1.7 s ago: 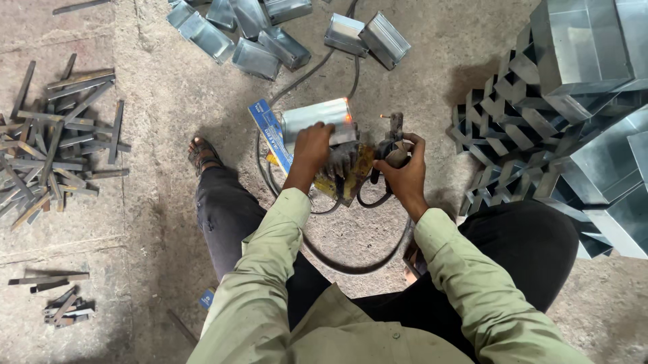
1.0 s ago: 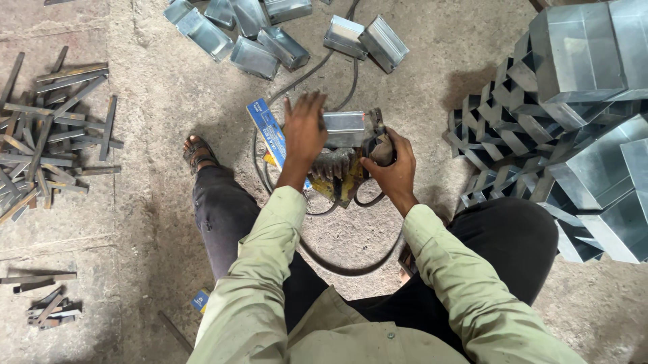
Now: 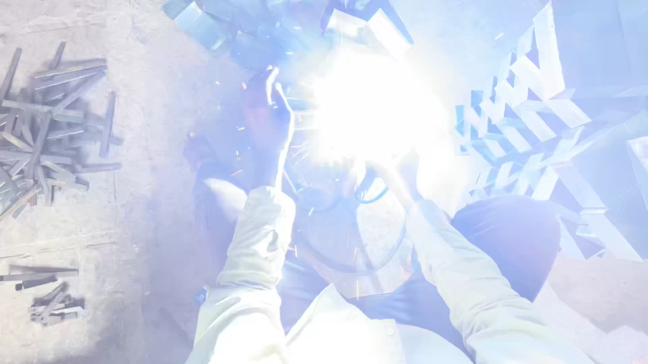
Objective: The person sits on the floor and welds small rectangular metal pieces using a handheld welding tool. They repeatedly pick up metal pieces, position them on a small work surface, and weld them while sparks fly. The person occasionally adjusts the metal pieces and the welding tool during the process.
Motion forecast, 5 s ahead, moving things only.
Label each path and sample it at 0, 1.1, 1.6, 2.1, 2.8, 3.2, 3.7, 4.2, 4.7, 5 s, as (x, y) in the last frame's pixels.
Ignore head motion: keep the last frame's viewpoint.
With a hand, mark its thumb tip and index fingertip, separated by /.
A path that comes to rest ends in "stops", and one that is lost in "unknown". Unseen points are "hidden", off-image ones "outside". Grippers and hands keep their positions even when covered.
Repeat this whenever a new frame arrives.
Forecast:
welding electrode holder: hidden (385, 152) (385, 152) (390, 152) (392, 148) (386, 149) (387, 150) (398, 144) (409, 137) (412, 135)
rectangular sheet-metal box: hidden (337, 120) (336, 116) (335, 114) (338, 115) (337, 114) (339, 113) (335, 115) (331, 118) (318, 119)
left hand: (275, 89)/(273, 69) (332, 118)/(325, 116) (328, 115)/(327, 121) (332, 116)/(330, 120) (330, 115)/(327, 118) (330, 113)/(327, 120) (331, 111)/(328, 119) (331, 115)/(327, 120) (323, 118)/(322, 117) (309, 121)/(302, 121)
right hand: (372, 148)/(390, 125) (367, 171)/(399, 137) (367, 177)/(399, 140) (373, 172)/(402, 137) (372, 170)/(402, 137) (371, 174)/(399, 138) (370, 175)/(398, 138) (374, 171)/(401, 138) (388, 157)/(424, 132) (386, 152)/(422, 129)

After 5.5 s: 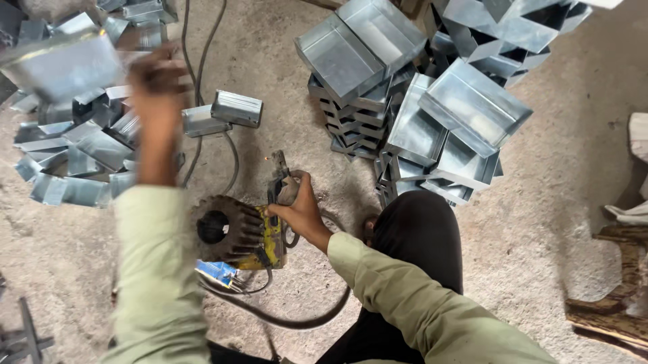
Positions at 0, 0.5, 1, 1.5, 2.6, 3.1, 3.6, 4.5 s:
welding electrode holder: (281, 184) (292, 195) (284, 200) (262, 212) (261, 213) (264, 215) (271, 198) (261, 219)
rectangular sheet-metal box: (339, 58) (320, 84) (206, 235) (223, 230) (210, 233) (210, 233) (210, 233) (211, 208)
left hand: (173, 66)/(168, 50) (298, 82)/(305, 78) (218, 245)/(194, 223) (235, 231)/(217, 205) (147, 219)/(143, 216) (146, 220)/(143, 215) (183, 217)/(166, 208) (211, 210)/(210, 215)
right hand: (268, 207)/(289, 175) (281, 206)/(299, 183) (272, 213)/(288, 190) (261, 236)/(264, 197) (261, 236)/(261, 196) (261, 238)/(260, 205) (269, 224)/(274, 184) (263, 243)/(261, 203)

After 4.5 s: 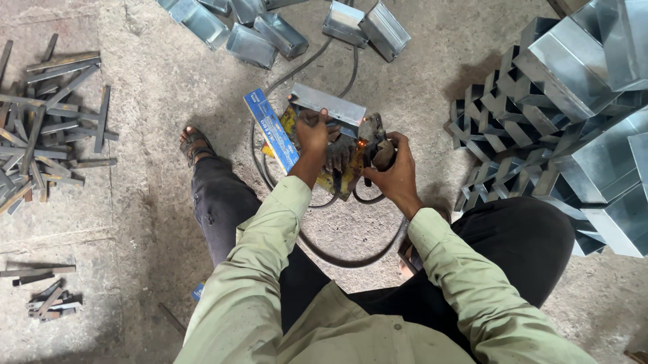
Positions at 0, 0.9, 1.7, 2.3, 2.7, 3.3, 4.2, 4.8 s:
welding electrode holder: (378, 148) (381, 151) (391, 141) (386, 139) (380, 138) (380, 138) (379, 138) (394, 133)
rectangular sheet-metal box: (327, 108) (329, 106) (328, 119) (336, 131) (334, 135) stops
left hand: (324, 109)/(318, 114) (333, 108)/(328, 109) (333, 143)/(333, 127) (334, 128)/(341, 112) (322, 98)/(322, 82) (287, 78)/(287, 68) (287, 76)/(286, 65) (335, 126)/(328, 97)
right hand: (364, 169)/(388, 134) (365, 171)/(385, 137) (373, 162)/(404, 130) (368, 164)/(396, 130) (368, 162)/(388, 126) (369, 161)/(388, 127) (369, 161)/(387, 126) (382, 150)/(407, 122)

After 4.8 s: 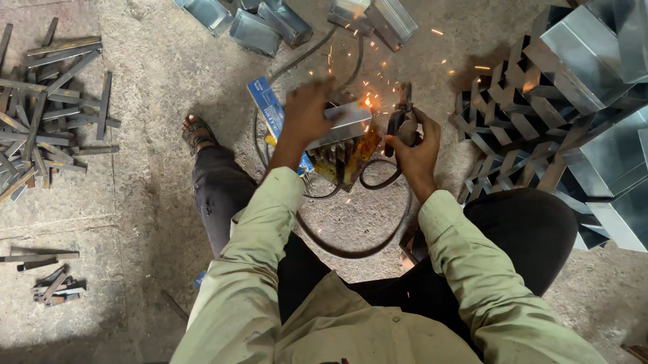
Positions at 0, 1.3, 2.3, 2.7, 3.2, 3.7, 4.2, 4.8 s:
welding electrode holder: (401, 119) (379, 140) (397, 128) (413, 132) (417, 143) (417, 133) (418, 136) (423, 139)
rectangular sheet-metal box: (337, 124) (333, 96) (328, 97) (319, 108) hidden hidden hidden hidden
left hand: (340, 113)/(333, 82) (330, 96)/(326, 102) (328, 100)/(323, 103) (318, 98)/(311, 95) outside (309, 190)/(308, 182) (318, 185)/(319, 182) (309, 184)/(296, 191)
right hand: (388, 138)/(415, 108) (366, 162)/(388, 126) (383, 146)/(404, 117) (419, 131)/(408, 128) (422, 135)/(413, 141) (408, 127)/(417, 125) (405, 137)/(417, 129) (417, 132)/(418, 134)

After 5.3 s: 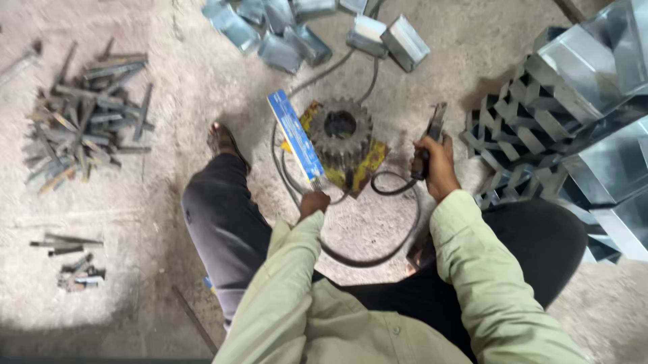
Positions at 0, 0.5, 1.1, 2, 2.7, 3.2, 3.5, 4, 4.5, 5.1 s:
welding electrode holder: (428, 144) (424, 145) (440, 129) (442, 101) (406, 115) (408, 120) (403, 118) (392, 138) (464, 129) (473, 116)
long welding electrode rod: hidden (328, 209) (344, 238) (331, 83) (328, 95) (305, 94) (302, 89) (315, 71) (423, 29) (433, 39)
left hand: (325, 200)/(324, 203) (350, 236)/(349, 235) (328, 159)/(339, 155) (331, 100)/(331, 81) (326, 102)/(331, 90) (317, 107)/(327, 81) (312, 102)/(325, 77) (319, 77)/(323, 51) outside (624, 159)/outside
right hand: (420, 143)/(430, 139) (414, 143)/(425, 138) (434, 134)/(428, 130) (431, 121)/(445, 105) (406, 140)/(389, 116) (403, 142)/(399, 131) (399, 140)/(394, 132) (380, 160)/(386, 142) (437, 139)/(455, 132) (453, 122)/(467, 121)

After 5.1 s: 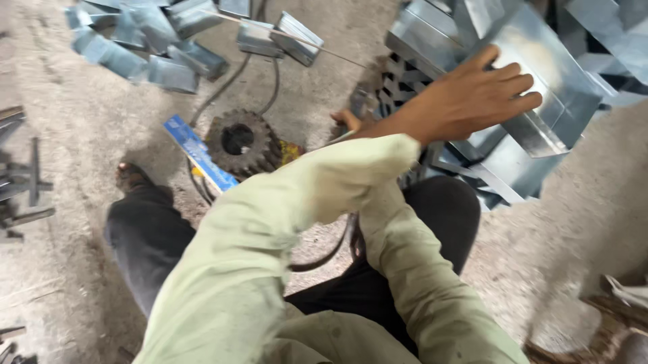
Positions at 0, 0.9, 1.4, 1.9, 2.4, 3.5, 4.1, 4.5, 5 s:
welding electrode holder: (361, 99) (349, 160) (297, 194) (299, 193) (334, 173) (281, 202) (280, 201) (369, 125) (332, 147)
rectangular sheet-metal box: (537, 81) (241, 134) (240, 126) stops
long welding electrode rod: (294, 38) (304, 109) (259, 178) (278, 168) (294, 158) (251, 184) (286, 128) (313, 85) (275, 105)
left hand: (488, 102)/(530, 98) (241, 146)/(227, 115) (209, 119)/(190, 97) (187, 114)/(178, 97) stops
right hand: (344, 111)/(360, 105) (325, 184)/(357, 138) (296, 221)/(298, 174) (299, 218)/(299, 175) (320, 180)/(339, 158) (289, 218)/(271, 180) (288, 217)/(274, 181) (352, 147)/(377, 115) (318, 168)/(339, 128)

